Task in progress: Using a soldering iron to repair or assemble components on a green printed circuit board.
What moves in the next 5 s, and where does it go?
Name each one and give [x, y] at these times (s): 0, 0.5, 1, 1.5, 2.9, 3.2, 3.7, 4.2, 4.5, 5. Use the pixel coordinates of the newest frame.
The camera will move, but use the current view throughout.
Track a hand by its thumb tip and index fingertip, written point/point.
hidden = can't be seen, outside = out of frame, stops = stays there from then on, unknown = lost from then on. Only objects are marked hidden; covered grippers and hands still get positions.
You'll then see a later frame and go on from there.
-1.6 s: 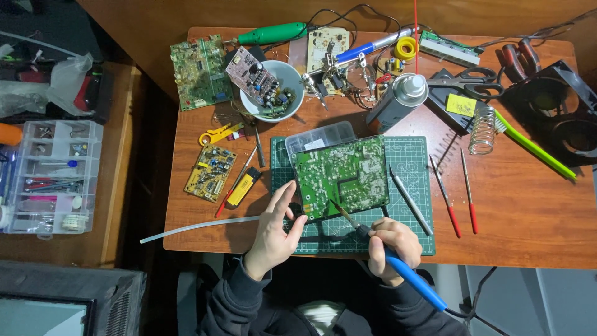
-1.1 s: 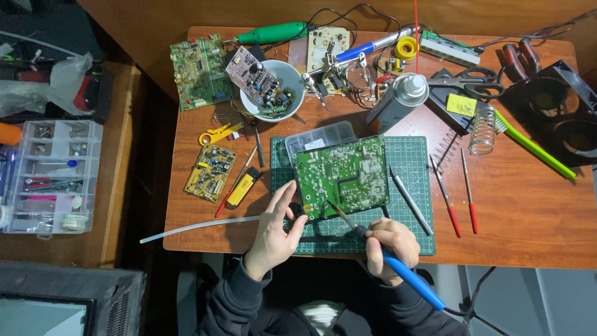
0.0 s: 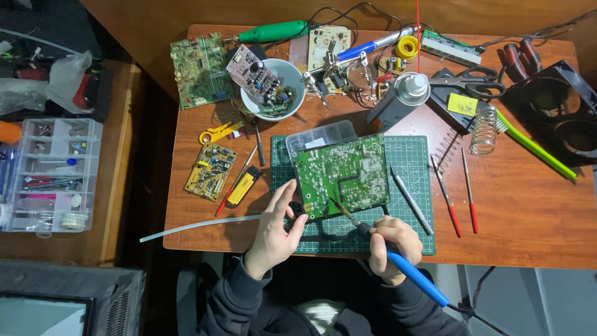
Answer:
left hand: [304, 218]/[292, 184] [303, 217]/[292, 184] [305, 218]/[292, 184] [305, 218]/[291, 183] [308, 220]/[297, 186] [307, 220]/[294, 185] [307, 219]/[289, 184] [306, 219]/[281, 184] stops

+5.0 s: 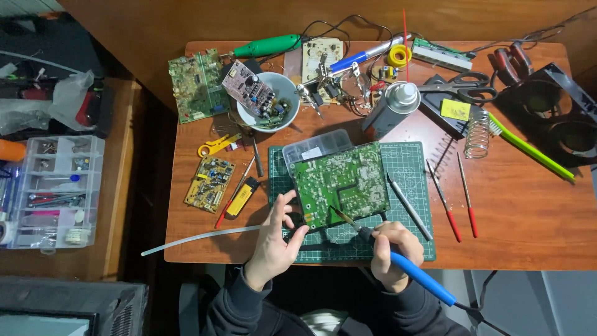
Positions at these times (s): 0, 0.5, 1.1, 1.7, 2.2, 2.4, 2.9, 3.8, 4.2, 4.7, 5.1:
right hand: [380, 235]/[377, 241] [380, 234]/[378, 241] [382, 235]/[378, 236] [377, 235]/[376, 237] [377, 234]/[377, 236] [377, 234]/[377, 234] [368, 233]/[370, 237] [369, 233]/[371, 235] [371, 233]/[373, 235] [391, 243]/[386, 243] [387, 245]/[382, 248]

